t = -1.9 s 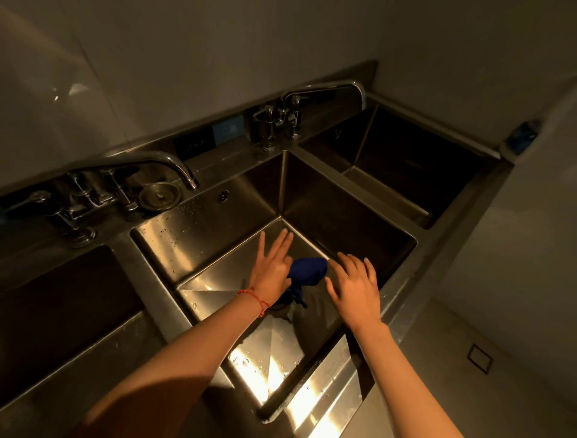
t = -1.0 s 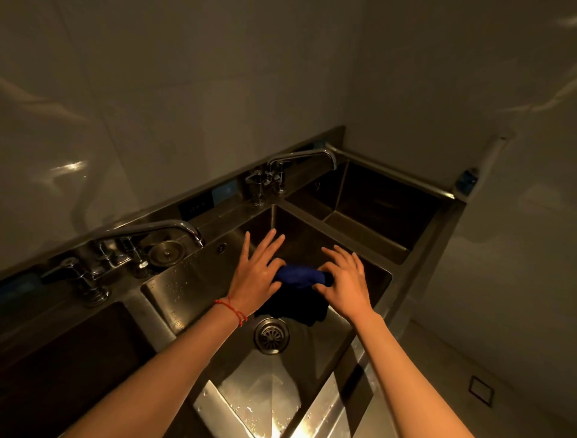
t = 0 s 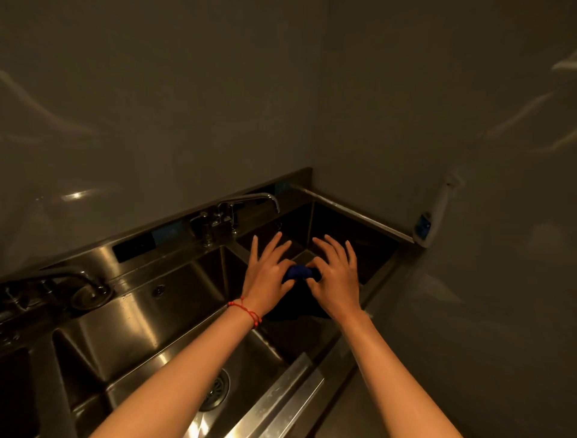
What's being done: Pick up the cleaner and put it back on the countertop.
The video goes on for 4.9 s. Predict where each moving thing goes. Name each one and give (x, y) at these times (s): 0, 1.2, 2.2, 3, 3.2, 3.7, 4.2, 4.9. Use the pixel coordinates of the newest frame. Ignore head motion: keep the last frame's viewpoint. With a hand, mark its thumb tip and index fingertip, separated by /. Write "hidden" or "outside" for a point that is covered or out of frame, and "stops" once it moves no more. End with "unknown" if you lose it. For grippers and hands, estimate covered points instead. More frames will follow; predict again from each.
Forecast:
blue rag: (298, 291) (398, 230) (410, 211) (403, 208) (403, 208) (394, 206) (384, 205) (347, 228)
white spray cleaner bottle with blue label: (432, 217) (432, 217) (432, 217) (430, 215) (427, 213) (416, 206) (405, 197) (380, 203)
left hand: (287, 287)/(291, 269) (378, 232)/(382, 217) (394, 208)/(398, 199) (388, 206)/(391, 197) (389, 204)/(392, 196) (379, 204)/(382, 195) (369, 206)/(373, 194) (334, 239)/(335, 220)
right hand: (308, 279)/(309, 268) (416, 208)/(412, 208) (445, 203)/(447, 210) (430, 200)/(438, 205) (428, 199)/(435, 200) (417, 195)/(427, 189) (413, 182)/(412, 182) (388, 190)/(391, 171)

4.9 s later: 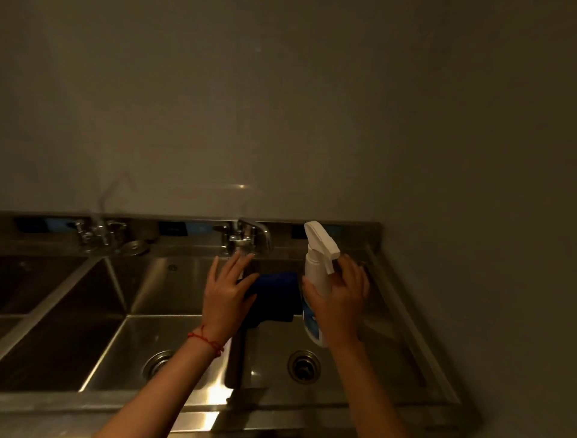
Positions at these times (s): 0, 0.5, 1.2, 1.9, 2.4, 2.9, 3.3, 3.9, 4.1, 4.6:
blue rag: (273, 297) (147, 299) outside outside outside outside outside outside outside outside
white spray cleaner bottle with blue label: (318, 289) (191, 283) outside outside outside outside outside outside outside outside
left hand: (248, 300)/(254, 278) (121, 304)/(121, 281) outside outside outside outside outside outside outside outside
right hand: (307, 273)/(333, 251) (174, 272)/(199, 240) outside/(2, 259) outside outside outside outside outside outside outside

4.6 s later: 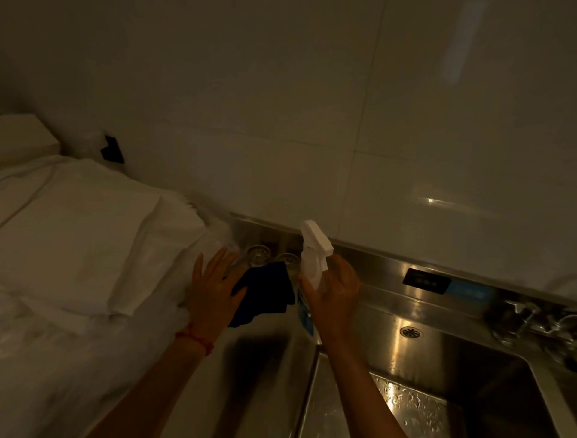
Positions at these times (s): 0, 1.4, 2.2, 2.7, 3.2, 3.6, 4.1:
blue rag: (263, 292) (299, 254) (306, 262) (310, 266) stops
white spray cleaner bottle with blue label: (312, 283) (337, 244) (344, 251) (348, 253) (350, 256) (349, 256) (351, 252)
left hand: (244, 276)/(245, 262) (282, 247)/(280, 243) (293, 254)/(290, 249) (295, 258)/(293, 252) stops
right hand: (301, 267)/(318, 258) (329, 237)/(339, 241) (332, 255)/(351, 251) (339, 275)/(359, 259) (362, 267)/(365, 261) (358, 276)/(366, 260) (351, 261)/(362, 252)

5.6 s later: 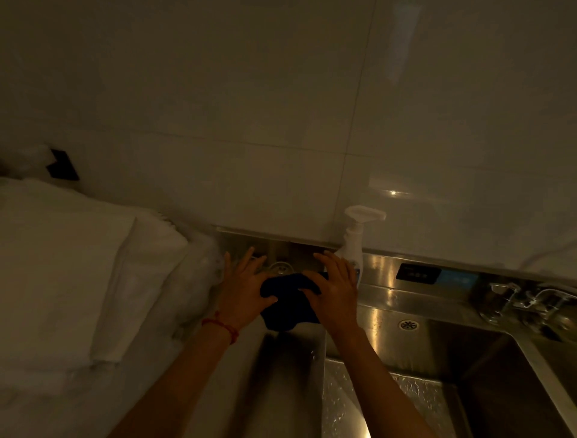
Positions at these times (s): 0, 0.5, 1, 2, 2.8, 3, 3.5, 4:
blue rag: (289, 301) (282, 323) (274, 342) (279, 338) (277, 333) (278, 332) (291, 316) (297, 308)
left hand: (278, 301)/(270, 286) (263, 313)/(259, 309) (244, 369)/(249, 345) (256, 348)/(260, 321) (257, 382)/(258, 334) (257, 380)/(259, 335) (272, 363)/(276, 322) (277, 356)/(280, 318)
right hand: (302, 288)/(305, 271) (290, 320)/(297, 306) (281, 342)/(287, 328) (291, 315)/(297, 298) (276, 370)/(289, 336) (279, 366)/(289, 334) (293, 350)/(300, 319) (300, 345)/(305, 314)

